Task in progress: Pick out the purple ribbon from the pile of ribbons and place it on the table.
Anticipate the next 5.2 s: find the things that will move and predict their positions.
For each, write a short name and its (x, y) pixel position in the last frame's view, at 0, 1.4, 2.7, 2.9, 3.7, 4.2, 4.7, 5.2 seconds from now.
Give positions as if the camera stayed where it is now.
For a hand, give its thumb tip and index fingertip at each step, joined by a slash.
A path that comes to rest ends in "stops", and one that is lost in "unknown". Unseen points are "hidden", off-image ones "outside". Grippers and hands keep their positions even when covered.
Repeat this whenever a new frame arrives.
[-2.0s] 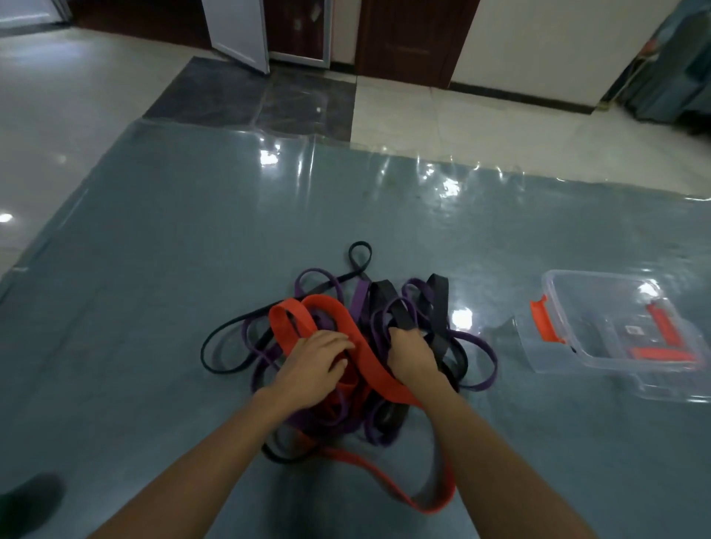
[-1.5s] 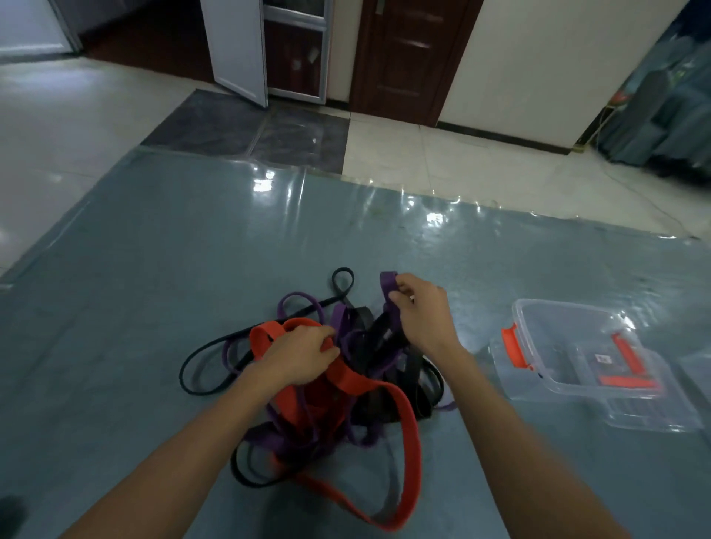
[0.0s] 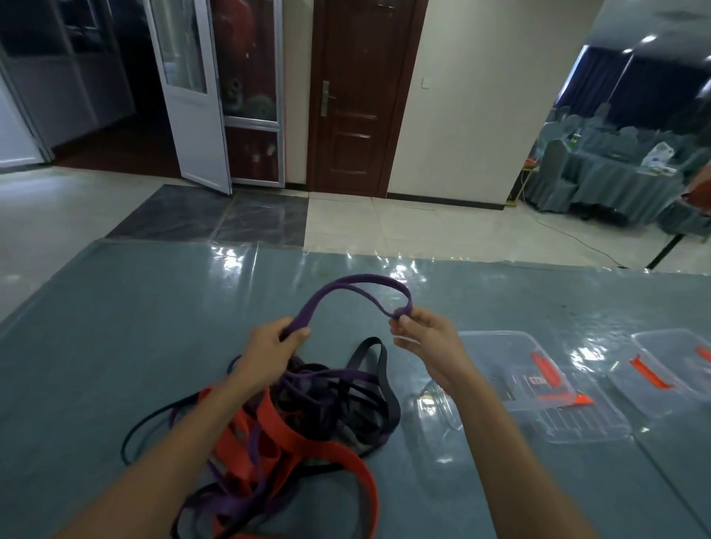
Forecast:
purple ribbon: (350, 281) (348, 344) (258, 426) (254, 437) (252, 440) (261, 417) (244, 444) (198, 472)
orange-red ribbon: (289, 439) (289, 439) (289, 439) (289, 439) (289, 439) (289, 439) (289, 439) (249, 439)
wide black ribbon: (361, 400) (361, 400) (361, 400) (361, 400) (323, 377) (346, 346) (359, 403) (357, 390)
left hand: (306, 329)/(300, 342) (317, 384)/(323, 376) (221, 440)/(210, 432) (218, 476)/(208, 458) (199, 454)/(197, 449) (230, 362)/(241, 354) (185, 398)/(200, 385) (120, 469)/(141, 449)
right hand: (402, 323)/(393, 319) (378, 322)/(366, 309) (313, 434)/(298, 421) (301, 451)/(295, 435) (261, 401)/(247, 392) (331, 282)/(325, 274) (360, 394)/(360, 377) (278, 459)/(273, 425)

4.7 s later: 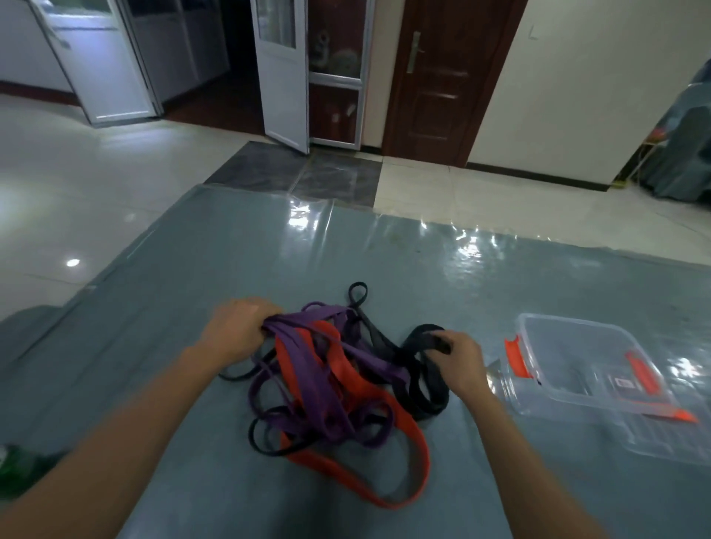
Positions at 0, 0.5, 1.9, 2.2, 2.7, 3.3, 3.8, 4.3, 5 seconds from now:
purple ribbon: (314, 378) (275, 393) (244, 419) (285, 400) (285, 400) (302, 385) (295, 419) (296, 412) (292, 362)
orange-red ribbon: (350, 378) (319, 374) (297, 377) (314, 365) (317, 359) (347, 388) stops
wide black ribbon: (420, 367) (418, 354) (418, 354) (411, 343) (386, 368) (383, 322) (390, 357) (387, 363) (390, 286)
left hand: (270, 327)/(282, 318) (217, 374)/(233, 362) (214, 411)/(234, 379) (298, 367)/(291, 315) (304, 337)/(306, 325) (321, 297)/(324, 301) (345, 374)/(339, 350) (325, 352)/(322, 343) (350, 253)/(338, 250)
right hand: (427, 356)/(429, 339) (343, 398)/(340, 368) (318, 359)/(310, 345) (349, 343)/(336, 315) (351, 342)/(332, 323) (373, 283)/(380, 292) (391, 351)/(406, 359) (375, 378)/(384, 353) (422, 282)/(414, 259)

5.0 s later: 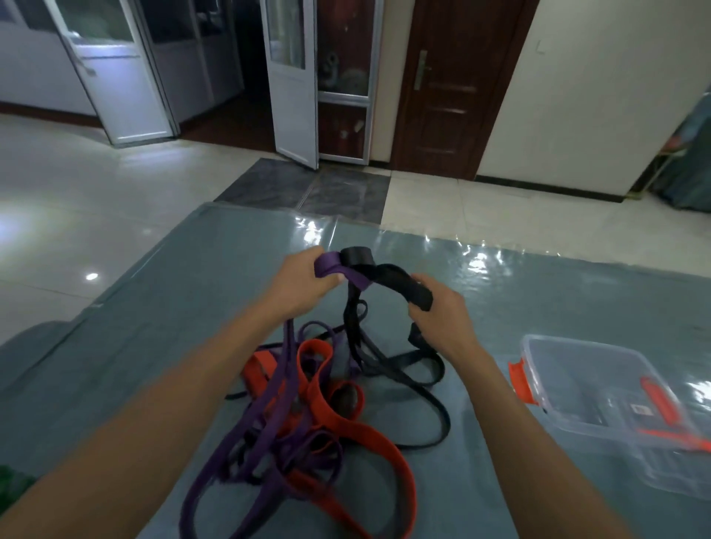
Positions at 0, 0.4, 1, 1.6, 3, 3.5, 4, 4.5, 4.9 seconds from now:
purple ribbon: (278, 389) (271, 416) (273, 419) (276, 422) (278, 418) (296, 389) (291, 383) (284, 438) (269, 442)
wide black ribbon: (389, 306) (376, 334) (367, 365) (374, 368) (376, 365) (412, 323) (418, 366) (387, 390) (388, 381)
left hand: (341, 275)/(329, 272) (316, 341)/(315, 322) (325, 379)/(330, 352) (315, 379)/(325, 347) (341, 369)/(330, 374) (369, 334)/(359, 343) (326, 320)/(317, 329) (335, 387)/(316, 387) (323, 386)/(303, 391)
right hand: (416, 304)/(408, 280) (409, 330)/(392, 310) (371, 371)/(361, 340) (380, 351)/(383, 328) (367, 356)/(364, 333) (408, 273)/(406, 256) (448, 350)/(447, 336) (383, 407)/(395, 369) (354, 395)/(355, 380)

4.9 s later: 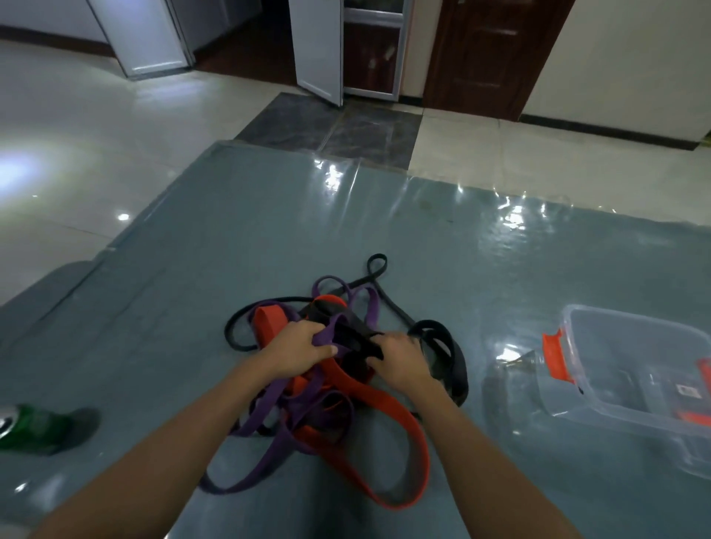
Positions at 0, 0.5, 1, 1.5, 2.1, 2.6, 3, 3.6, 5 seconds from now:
purple ribbon: (278, 400) (280, 393) (281, 384) (290, 376) (282, 372) (279, 385) (288, 381) (287, 369) (255, 319)
wide black ribbon: (405, 347) (419, 349) (403, 360) (433, 323) (442, 363) (428, 387) (429, 378) (407, 377) (428, 400)
left hand: (335, 348)/(314, 352) (347, 345)/(333, 351) (330, 334)/(318, 341) (346, 330)/(330, 339) (289, 358)/(282, 363) (293, 376)/(278, 381) (295, 397)/(279, 402) (293, 362)/(277, 377) (209, 335)/(208, 323)
right hand: (369, 358)/(370, 342) (373, 370)/(373, 317) (377, 321)/(375, 309) (477, 271)/(472, 253) (505, 366)/(502, 382) (452, 417)/(458, 394) (356, 379)/(357, 350) (385, 358)/(374, 357) (279, 352)/(277, 330)

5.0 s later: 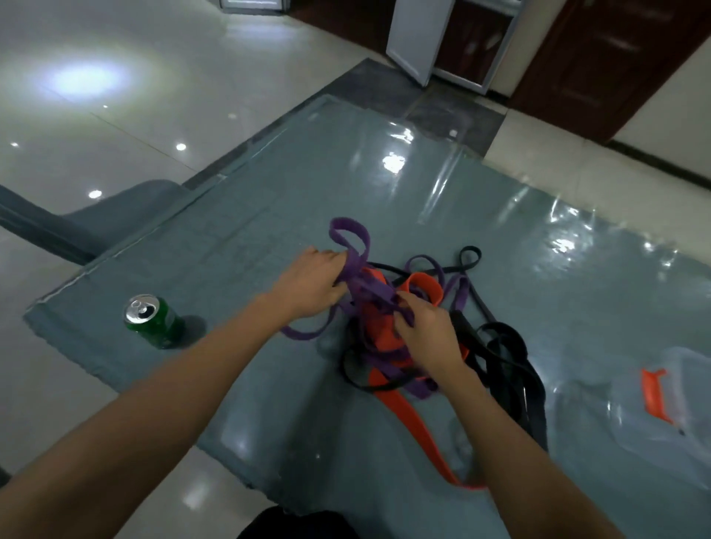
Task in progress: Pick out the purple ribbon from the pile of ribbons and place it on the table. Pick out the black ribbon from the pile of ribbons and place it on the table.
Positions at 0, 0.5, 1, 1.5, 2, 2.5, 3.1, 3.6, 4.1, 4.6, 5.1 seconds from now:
purple ribbon: (358, 278) (444, 257) (608, 416) outside outside outside outside stops
purple ribbon: (439, 283) (439, 283) (439, 283) (439, 283) (439, 283) (439, 283) (439, 283) (439, 283) (449, 291) (500, 275) (641, 257)
orange-red ribbon: (389, 345) (389, 345) (389, 345) (389, 345) (389, 345) (389, 345) (389, 345) (411, 349) (408, 354) (432, 334) (476, 359)
left hand: (341, 282)/(340, 271) (411, 245)/(413, 230) (606, 420)/(620, 423) outside outside outside/(614, 514) (396, 339)/(405, 321) (420, 293)/(427, 277) (416, 296)/(425, 285) (474, 267)/(475, 260) (557, 305)/(565, 295)
right hand: (399, 315)/(399, 294) (487, 284)/(487, 268) (701, 507)/(703, 484) outside outside outside/(670, 535) (460, 361)/(458, 334) (460, 301)/(464, 286) (466, 287)/(456, 280) (525, 266)/(510, 249) outside

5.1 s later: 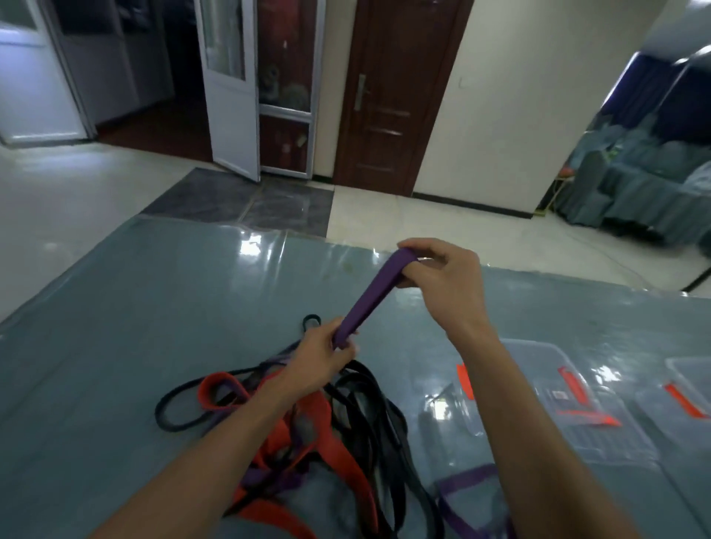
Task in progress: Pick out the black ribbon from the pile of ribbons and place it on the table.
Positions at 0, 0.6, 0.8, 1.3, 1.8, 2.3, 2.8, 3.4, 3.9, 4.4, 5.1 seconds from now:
purple ribbon: (372, 297) (401, 344) (376, 326) (369, 333) (351, 323) (327, 291) (344, 280) (297, 380) (322, 351) (297, 307) (255, 388)
orange-red ribbon: (306, 428) (322, 433) (327, 438) (336, 455) (310, 454) (286, 444) (280, 400) (255, 463) stops
left hand: (354, 348)/(355, 339) (305, 330)/(326, 331) (314, 296)/(333, 293) (342, 339)/(340, 335) (306, 404)/(304, 378) (269, 345)/(269, 352) (277, 278)/(289, 279) (281, 389)/(284, 387) (264, 383)/(265, 389) (243, 279)/(256, 287) (212, 401)/(224, 391)
right hand: (405, 269)/(398, 250) (465, 359)/(460, 340) (434, 438)/(415, 367) (362, 351)/(358, 331) (359, 326)/(358, 302) (347, 301)/(347, 276) (377, 332)/(376, 309) (302, 409)/(313, 405) (355, 362)/(348, 356) (332, 383)/(325, 371) (261, 422)/(267, 403)

